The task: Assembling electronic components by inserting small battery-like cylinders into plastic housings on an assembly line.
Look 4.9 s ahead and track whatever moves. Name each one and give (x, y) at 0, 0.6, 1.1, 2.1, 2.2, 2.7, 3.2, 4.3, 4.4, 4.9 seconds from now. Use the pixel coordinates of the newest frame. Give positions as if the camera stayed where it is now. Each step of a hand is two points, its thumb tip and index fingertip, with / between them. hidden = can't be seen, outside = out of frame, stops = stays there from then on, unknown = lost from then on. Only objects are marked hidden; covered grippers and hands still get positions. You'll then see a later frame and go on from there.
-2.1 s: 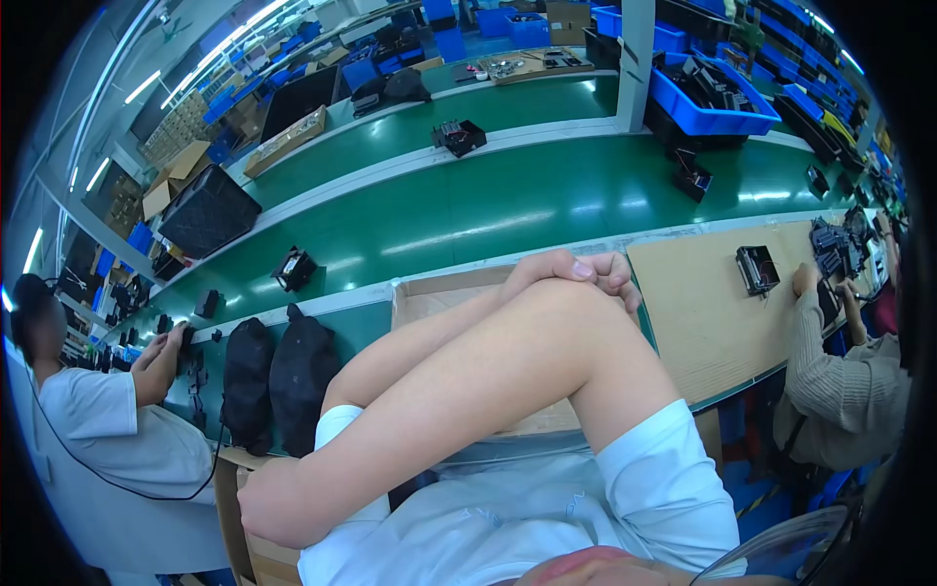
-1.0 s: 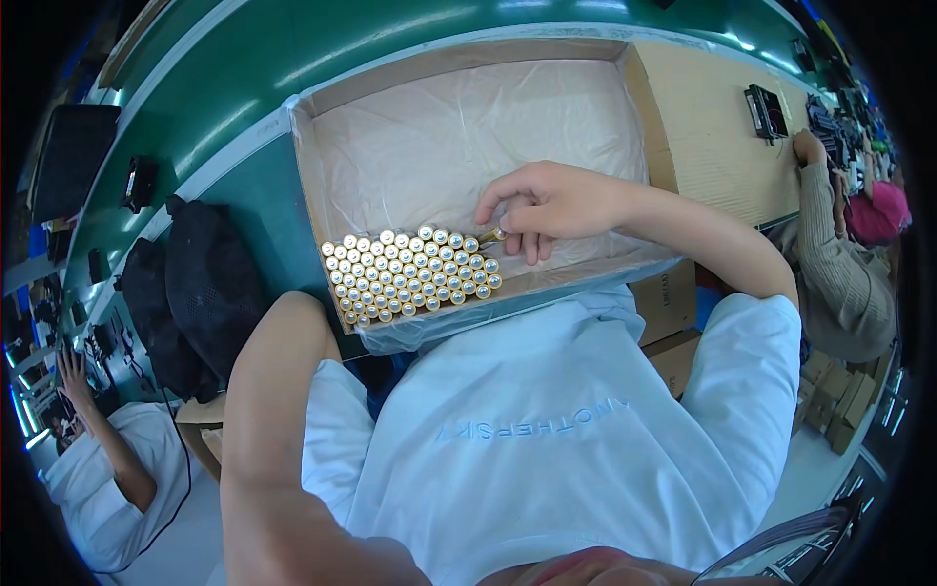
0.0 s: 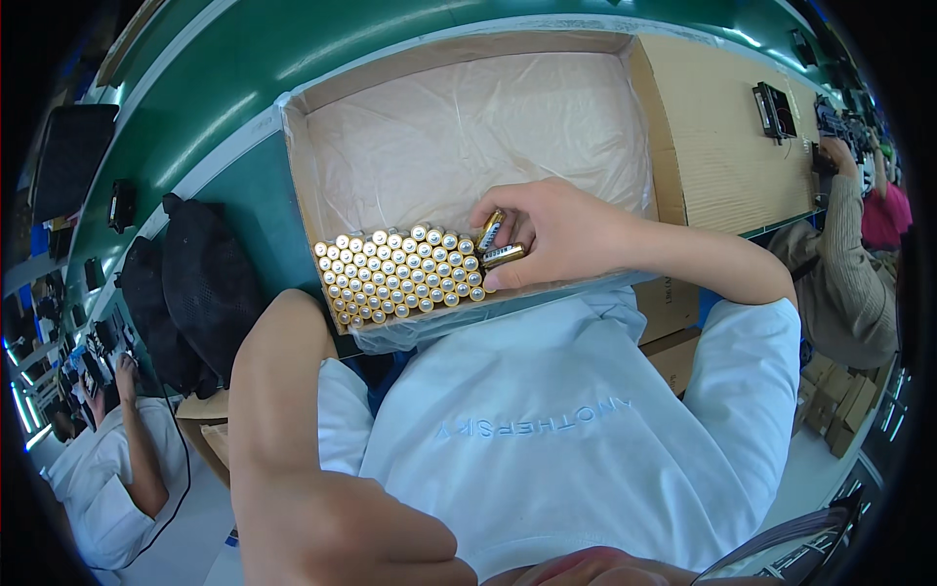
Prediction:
bunch of gold batteries: (498, 243) (496, 252) (502, 254) (119, 165) (135, 124) hidden hidden outside outside outside
black plastic housing with wired lid: outside outside outside outside outside outside outside outside (333, 1) outside
left hand: outside outside outside outside/(351, 537) (402, 541)/(358, 506) outside outside outside outside outside
right hand: (510, 268)/(481, 233) (515, 266)/(483, 236) (523, 269)/(498, 252) (114, 123)/(89, 139) (144, 91)/(108, 112) unknown

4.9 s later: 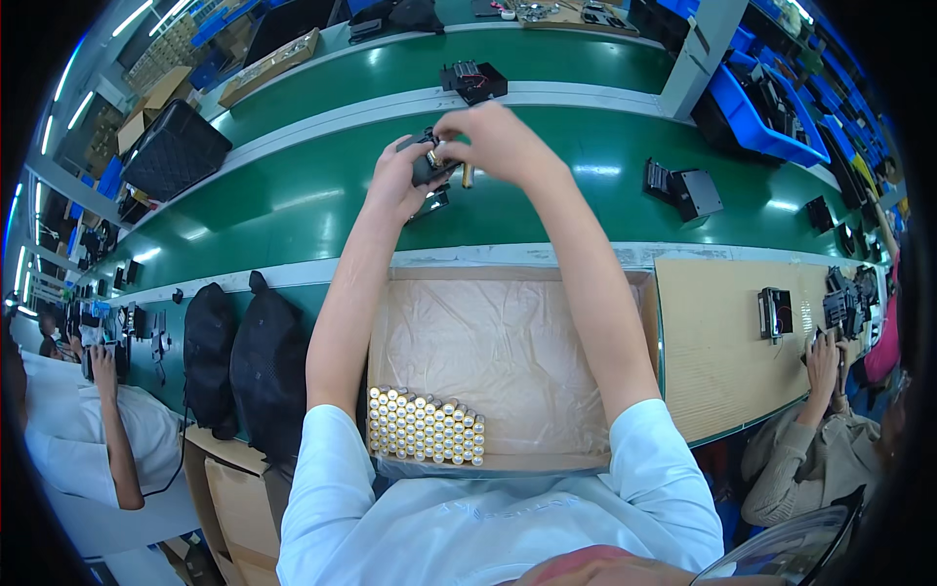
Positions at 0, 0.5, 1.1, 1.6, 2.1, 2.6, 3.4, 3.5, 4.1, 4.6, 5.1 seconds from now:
bunch of gold batteries: (451, 164) (463, 162) (460, 166) (444, 161) (432, 161) (408, 166) (309, 180) (298, 182) stops
black plastic housing with wired lid: (430, 171) (439, 166) (433, 162) (427, 164) (423, 170) (406, 184) (287, 191) stops
black plastic housing with wired lid: (685, 189) (685, 189) (685, 189) (685, 189) (685, 189) (497, 214) (393, 240) (397, 234) (414, 235) (418, 242) (418, 174)
left hand: (422, 144)/(416, 136) (449, 159)/(426, 131) (474, 180)/(432, 124) (469, 179)/(433, 123) (458, 170)/(430, 124) (424, 148)/(400, 118) (456, 132)/(460, 127) (462, 133)/(468, 129) (462, 139)/(465, 131) (472, 169)/(478, 151) (443, 198)/(451, 189)
right hand: (445, 147)/(443, 138) (464, 144)/(476, 141) (469, 161)/(488, 167) (461, 135)/(476, 135) (455, 133)/(458, 130) (521, 177)/(511, 132) (458, 148)/(447, 81) (466, 152)/(450, 87) (516, 259)/(511, 222) (493, 197)/(506, 131) (484, 168)/(484, 134)

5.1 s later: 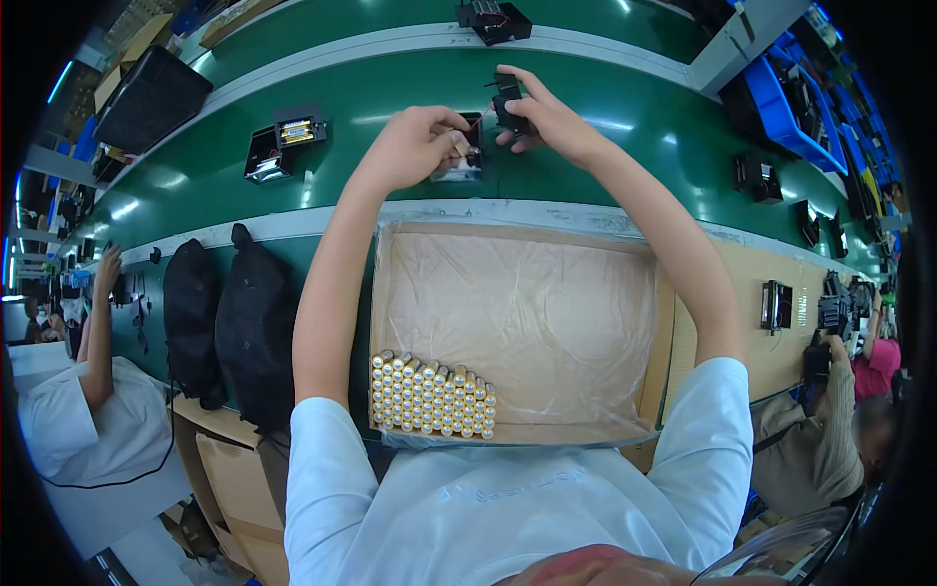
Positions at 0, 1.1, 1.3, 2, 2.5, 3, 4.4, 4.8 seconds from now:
black plastic housing with wired lid: (477, 132) (516, 132) (533, 159) (548, 179) (544, 187) (544, 189) (520, 203) (520, 199)
left hand: (455, 145)/(463, 134) (472, 173)/(474, 165) (502, 176)/(508, 168) (506, 203)/(512, 190) (502, 214)/(505, 206) (500, 210)/(502, 206) (522, 240)/(513, 217) (528, 249)/(502, 214)
right hand: (504, 116)/(503, 78) (500, 150)/(501, 110) (532, 169)/(526, 119) (559, 201)/(539, 150) (560, 207)/(538, 157) (558, 209)/(539, 158) (554, 214)/(538, 154) (546, 215)/(535, 148)

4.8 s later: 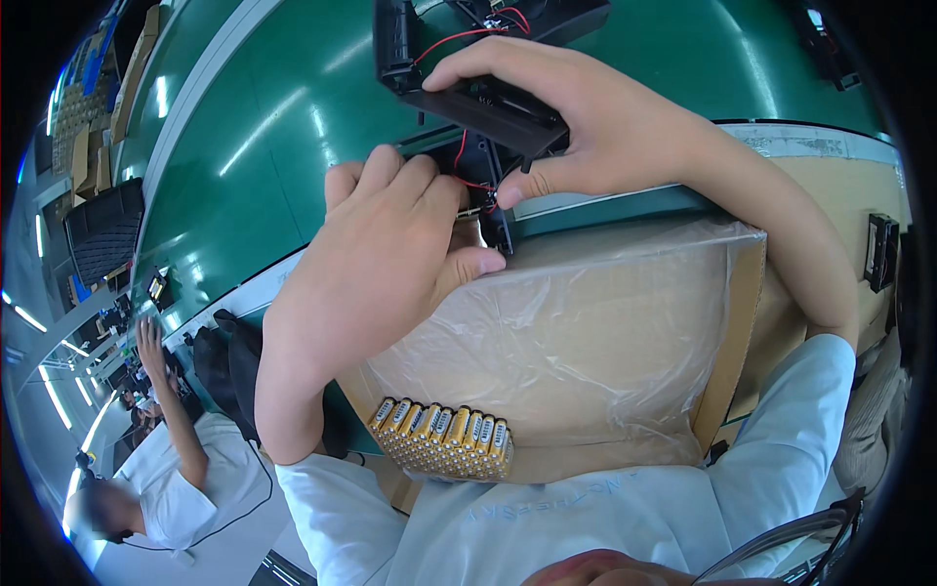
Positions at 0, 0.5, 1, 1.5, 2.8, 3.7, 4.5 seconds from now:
black plastic housing with wired lid: (468, 168) (474, 167) (474, 154) (472, 150) (457, 153) (455, 162) (462, 156)
left hand: (498, 261)/(449, 204) (504, 256)/(447, 201) (499, 244)/(443, 194) (498, 240)/(438, 189) (483, 229)/(440, 197) (444, 213)/(440, 210) (436, 200)/(432, 198)
right hand: (518, 183)/(440, 90) (500, 187)/(439, 82) (518, 194)/(492, 112) (510, 198)/(475, 119) (486, 166)/(420, 72) (492, 175)/(422, 79) (516, 176)/(466, 90)

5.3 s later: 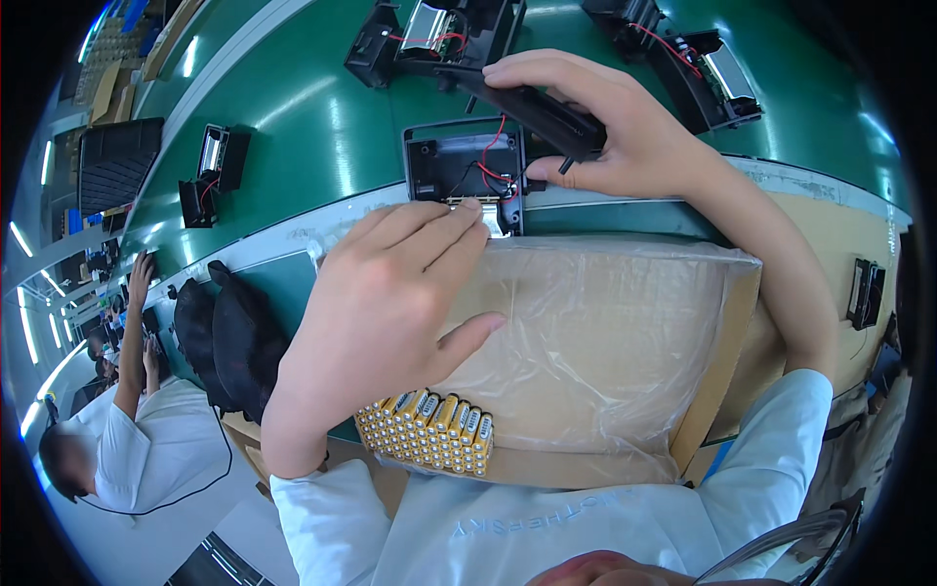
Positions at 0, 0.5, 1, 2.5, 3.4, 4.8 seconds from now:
black plastic housing with wired lid: (480, 158) (470, 151) (479, 151) (500, 152) (494, 143) (486, 141)
left hand: (480, 310)/(486, 237) (476, 339)/(492, 247) (446, 250)/(470, 201) (457, 177)/(465, 158) (451, 181)/(452, 159) (473, 216)/(475, 199)
right hand: (546, 165)/(498, 88) (542, 151)/(500, 82) (547, 141)/(503, 83) (520, 151)/(484, 72) (513, 146)/(475, 77) (538, 150)/(491, 93)

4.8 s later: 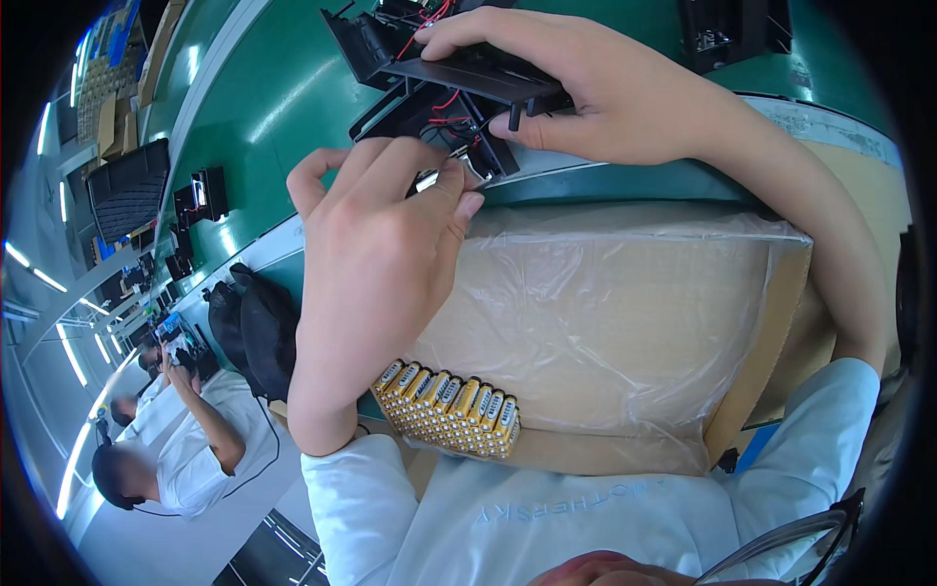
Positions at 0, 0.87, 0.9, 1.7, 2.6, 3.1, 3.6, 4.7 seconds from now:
black plastic housing with wired lid: (454, 120) (529, 189) (564, 191) (883, 327) stops
black plastic housing with wired lid: (388, 38) (380, 40) (380, 41) (357, 31) (412, 14) (414, 0) (397, 18) (363, 25)
bunch of gold batteries: hidden hidden hidden hidden (500, 397) (509, 346) (374, 65) (359, 25)
single gold battery: hidden hidden hidden hidden hidden (563, 341) (566, 262) (566, 262)
left hand: (462, 200)/(463, 181) (344, 91)/(336, 47) (341, 86)/(331, 44) (314, 48)/(305, 14) (364, 21)/outside (363, 22)/outside (343, 10)/outside (346, 42)/(293, 21)
right hand: (526, 115)/(452, 62) (644, 107)/(608, 83) (686, 108)/(657, 83) (730, 81)/(675, 3) (493, 410)/(487, 371) (503, 335)/(508, 327) (336, 47)/(388, 52) (328, 13)/outside

